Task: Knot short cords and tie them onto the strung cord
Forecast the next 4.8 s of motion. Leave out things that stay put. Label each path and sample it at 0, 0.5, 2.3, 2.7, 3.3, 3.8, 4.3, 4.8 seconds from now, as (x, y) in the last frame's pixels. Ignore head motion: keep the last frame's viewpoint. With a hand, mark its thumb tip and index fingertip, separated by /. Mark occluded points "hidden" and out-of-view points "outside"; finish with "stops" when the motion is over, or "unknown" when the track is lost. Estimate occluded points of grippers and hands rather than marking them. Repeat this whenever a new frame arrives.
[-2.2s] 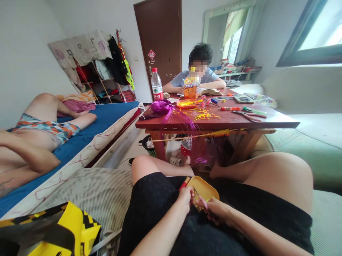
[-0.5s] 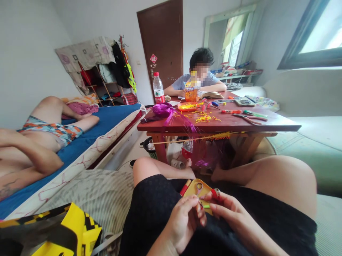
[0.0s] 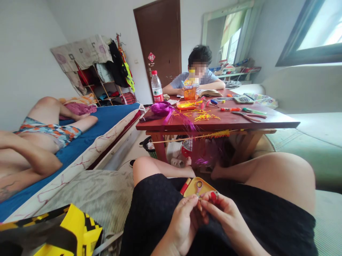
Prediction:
red lighter: (213, 196) (206, 199) (207, 208) (207, 206) (208, 207) (227, 195) hidden hidden
short yellow cord: (199, 199) (196, 199) (200, 201) (201, 200) (201, 201) (198, 202) (193, 195) (198, 193)
left hand: (198, 195)/(202, 203) (194, 196)/(191, 209) (200, 199)/(198, 213) (201, 199)/(198, 213) (200, 198)/(198, 212) (196, 198)/(194, 215) (189, 193)/(191, 198) (191, 192)/(192, 204)
right hand: (201, 201)/(203, 207) (205, 204)/(200, 198) (205, 197)/(208, 218) (206, 196)/(208, 216) (206, 196)/(209, 214) (223, 182)/(223, 207) (214, 197)/(208, 198) (202, 192)/(204, 200)

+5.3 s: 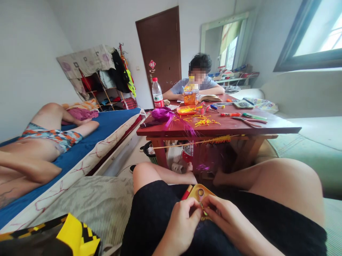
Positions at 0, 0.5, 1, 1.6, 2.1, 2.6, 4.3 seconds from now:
left hand: (205, 208)/(206, 217) (205, 210)/(205, 217) (199, 206)/(198, 211) (199, 207)/(200, 212) (151, 151)/(153, 151) unknown
right hand: (204, 208)/(206, 216) (205, 208)/(206, 215) (204, 208)/(206, 215) (202, 207)/(204, 213) (201, 209)/(201, 214) (201, 216)/(199, 217) unknown

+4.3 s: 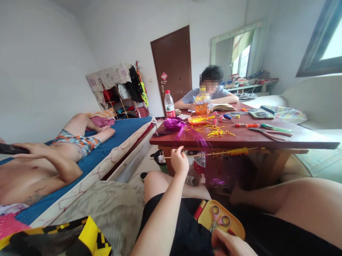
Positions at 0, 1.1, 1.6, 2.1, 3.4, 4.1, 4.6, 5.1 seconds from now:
left hand: (183, 152)/(184, 148) (189, 153)/(187, 153) (174, 137)/(177, 142) (179, 151)/(178, 150) (190, 163)/(192, 165) (162, 136)/(160, 134) (171, 131)/(168, 129) (215, 228)/(208, 220)

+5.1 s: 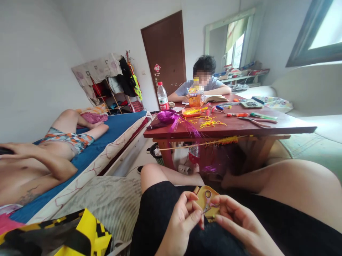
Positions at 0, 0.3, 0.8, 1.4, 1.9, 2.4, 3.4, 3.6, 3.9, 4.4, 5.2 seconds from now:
short yellow cord: (212, 206) (208, 217) (207, 217) (207, 216) (198, 212) (189, 204) stops
green-handled craft tool: (214, 217) (214, 217) (214, 217) (214, 217) (214, 217) (216, 219) (218, 223) (218, 223) (218, 223) (218, 223) (239, 220)
left hand: (205, 208)/(199, 203) (212, 218)/(208, 215) (205, 212)/(204, 219) (203, 212)/(204, 221) (198, 206)/(199, 217) (190, 200)/(191, 209) (189, 203)/(192, 210) (190, 203)/(193, 211) (191, 203)/(193, 212) stops
right hand: (215, 214)/(211, 204) (209, 221)/(211, 229) (211, 220)/(212, 229) (208, 224)/(209, 234) (221, 211)/(218, 213) (210, 212)/(210, 207) (222, 228)/(213, 221) (222, 226)/(213, 219) (224, 226)/(213, 220) (223, 224)/(214, 221) (221, 210)/(218, 215)

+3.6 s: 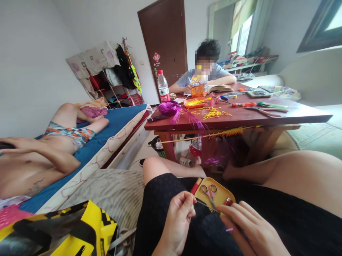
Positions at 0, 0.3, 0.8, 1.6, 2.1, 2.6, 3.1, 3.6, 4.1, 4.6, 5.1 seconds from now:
green-handled craft tool: (222, 214) (222, 215) (222, 214) (242, 210) hidden hidden hidden hidden hidden hidden hidden
left hand: (193, 195)/(195, 203) (193, 194)/(195, 203) (194, 195)/(196, 204) (195, 192)/(195, 204) (193, 194)/(193, 208) (195, 195)/(197, 212) (199, 198)/(198, 215) (200, 198)/(200, 213) (201, 199)/(201, 213) (201, 197)/(201, 220) (204, 204)/(207, 215)
right hand: (227, 218)/(216, 211) (229, 217)/(217, 211) (228, 216)/(218, 212) (224, 201)/(220, 205) (216, 195)/(212, 195) (206, 203)/(204, 215) (203, 207)/(204, 218) (209, 209)/(207, 213) (208, 206)/(206, 212) (207, 209)/(201, 213) (210, 208)/(206, 212)

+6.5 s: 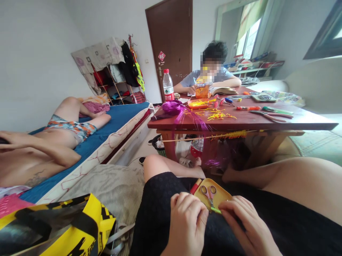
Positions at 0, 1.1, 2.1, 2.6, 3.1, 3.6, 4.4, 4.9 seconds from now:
red lighter: (229, 203) (229, 203) (229, 203) (229, 203) hidden hidden (210, 195) (199, 225)
short yellow cord: hidden hidden hidden hidden (190, 207) (186, 208) (180, 201) (180, 203)
left hand: (206, 208)/(208, 219) (206, 208)/(208, 220) (206, 208)/(207, 220) (205, 206)/(206, 216) (188, 196)/(191, 218) (183, 194)/(186, 218) (176, 189)/(180, 213) (176, 189)/(180, 213)
right hand: (221, 212)/(218, 211) (218, 216)/(215, 211) (215, 216)/(212, 212) (235, 193)/(231, 190) (214, 203)/(214, 199) unknown

